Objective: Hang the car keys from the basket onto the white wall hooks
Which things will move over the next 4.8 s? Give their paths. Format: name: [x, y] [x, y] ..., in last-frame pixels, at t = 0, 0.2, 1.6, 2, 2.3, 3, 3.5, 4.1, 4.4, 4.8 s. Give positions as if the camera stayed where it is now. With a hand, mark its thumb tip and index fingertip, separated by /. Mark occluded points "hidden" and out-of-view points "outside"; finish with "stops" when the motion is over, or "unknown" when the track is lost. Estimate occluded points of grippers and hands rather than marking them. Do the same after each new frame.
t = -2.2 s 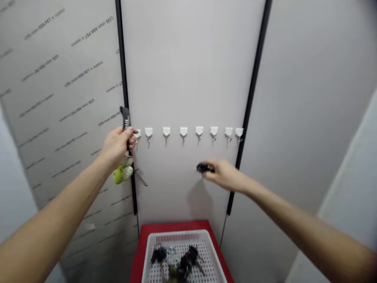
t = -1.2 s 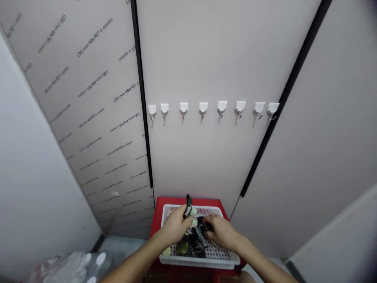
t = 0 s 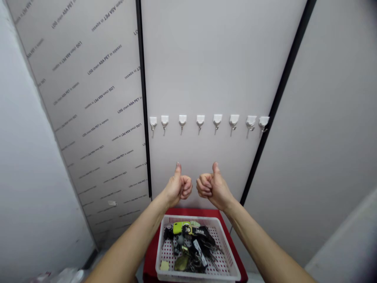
key bunch with neon green fob and strap: [186, 229] [186, 229] [195, 230] [192, 216] [176, 209] [137, 176] [143, 172] [143, 171] [144, 172] [146, 172]
left hand: [177, 164]/[184, 188] [176, 166]/[184, 191] [195, 220]/[198, 219] [194, 204]/[196, 206] [180, 176]/[184, 185] [146, 135]/[149, 140] [151, 139]/[151, 146] [153, 144]/[154, 149] [149, 161]/[147, 153] [181, 252]/[185, 237]
right hand: [213, 163]/[211, 187] [210, 165]/[208, 189] [201, 213]/[199, 211] [196, 191]/[194, 187] [185, 173]/[184, 169] [147, 128]/[153, 120] [149, 131]/[151, 128] [150, 133]/[150, 128] [165, 169]/[163, 164] [197, 249]/[192, 241]

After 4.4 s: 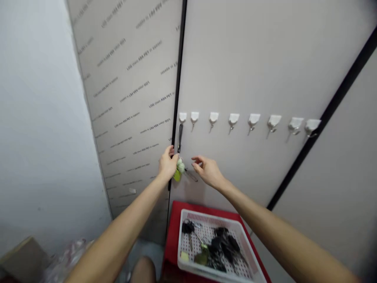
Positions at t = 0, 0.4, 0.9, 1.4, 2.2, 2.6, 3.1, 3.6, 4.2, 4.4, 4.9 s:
dark keys with silver clip: [188, 227] [188, 227] [194, 230] [200, 233] [200, 211] [205, 206] [200, 175] [196, 145] [192, 143] [191, 146] [191, 146]
left hand: [177, 156]/[175, 148] [204, 249]/[207, 235] [193, 227]/[194, 226] [196, 233]/[205, 232] [200, 217]/[202, 218] [202, 210]/[207, 205] [203, 169]/[205, 176] [195, 137]/[197, 142] [196, 146]/[195, 148] [195, 165]/[195, 162] [205, 251]/[208, 241]
right hand: [193, 165]/[190, 161] [221, 250]/[214, 241] [205, 233]/[198, 224] [203, 233]/[197, 231] [209, 208]/[209, 213] [204, 200]/[206, 205] [201, 162]/[199, 163] [195, 131]/[193, 134] [191, 136]/[191, 139] [198, 160]/[195, 159] [232, 262]/[224, 250]

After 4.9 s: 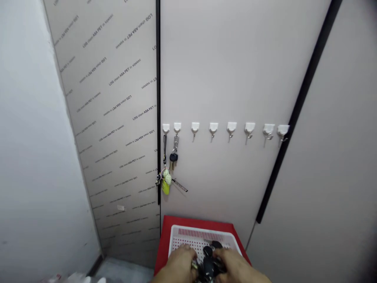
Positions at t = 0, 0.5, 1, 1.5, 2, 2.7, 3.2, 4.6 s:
small bunch of black-headed keys: hidden [199, 255] [196, 247] [201, 250] [198, 235] stops
left hand: [194, 272]/[199, 259] [199, 269]/[203, 259] [194, 258]/[199, 250] [194, 275]/[198, 265] [209, 245]/[210, 227] [200, 233]/[200, 231] [201, 246]/[201, 238] [197, 237]/[195, 229]
right hand: [223, 281]/[215, 268] [209, 264]/[199, 249] [206, 244]/[201, 244] [211, 247]/[204, 245] [198, 226]/[196, 228] [199, 240]/[193, 233] [201, 230]/[200, 235] [200, 233]/[196, 230]

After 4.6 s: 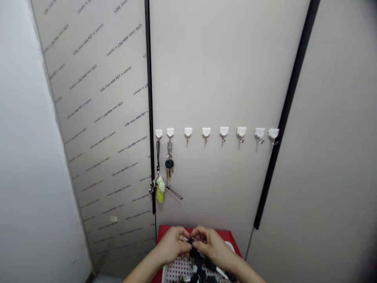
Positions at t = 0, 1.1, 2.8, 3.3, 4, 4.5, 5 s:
small bunch of black-headed keys: [191, 244] [192, 184] [186, 151] stops
black and silver keys on ring: hidden hidden [196, 271] [207, 261] [210, 266] [203, 264] [203, 244]
left hand: [193, 249]/[190, 240] [191, 189]/[191, 179] [191, 275]/[196, 266] unknown
right hand: [196, 245]/[191, 241] [194, 176]/[194, 181] [196, 282]/[195, 279] [213, 260]/[210, 259] [214, 274]/[210, 266] [211, 281]/[204, 281] [209, 238]/[207, 242]

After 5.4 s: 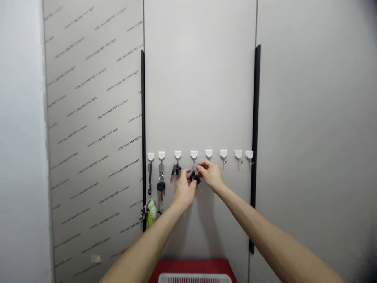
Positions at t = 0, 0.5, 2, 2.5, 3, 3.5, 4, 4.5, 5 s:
black-headed keys on ring: hidden outside [203, 242] [209, 167] [210, 172] stops
keys with black oval fob: outside outside outside outside outside outside outside outside [227, 196]
left hand: [195, 181]/[192, 169] [194, 217]/[193, 201] [201, 246]/[198, 232] [210, 177]/[209, 167] [197, 280]/[198, 260] outside outside [214, 275]/[213, 279] [222, 193]/[223, 184]
right hand: [197, 165]/[196, 167] [203, 182]/[201, 173] [209, 233]/[209, 240] [215, 162]/[210, 160] [216, 260]/[209, 257] outside outside/[205, 282] outside/[210, 277] [234, 184]/[234, 189]

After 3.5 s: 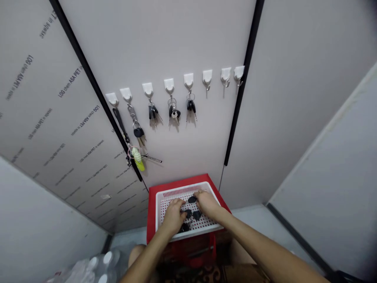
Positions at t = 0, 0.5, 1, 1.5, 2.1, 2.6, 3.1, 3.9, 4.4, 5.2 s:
keys with black oval fob: [196, 198] [191, 196] [194, 195] [209, 125] [208, 106] stops
pair of black-headed keys: [193, 215] [193, 215] [193, 215] [193, 215] [193, 215] [192, 214] [197, 192] [227, 93] [224, 99] [224, 99]
left hand: [185, 215]/[187, 205] [191, 200]/[193, 192] [196, 186]/[195, 188] [202, 122]/[204, 112] [189, 172]/[191, 164] [182, 216]/[185, 214] [192, 200]/[196, 197] [208, 134]/[209, 124] [163, 216]/[168, 209] [165, 228]/[171, 221]
right hand: [199, 202]/[194, 199] [193, 196]/[189, 191] [198, 190]/[193, 187] [216, 108]/[216, 114] [218, 112]/[215, 108] [196, 220]/[194, 213] [197, 188]/[198, 192] [229, 85]/[226, 88] [186, 207]/[183, 209] [179, 222]/[176, 226]

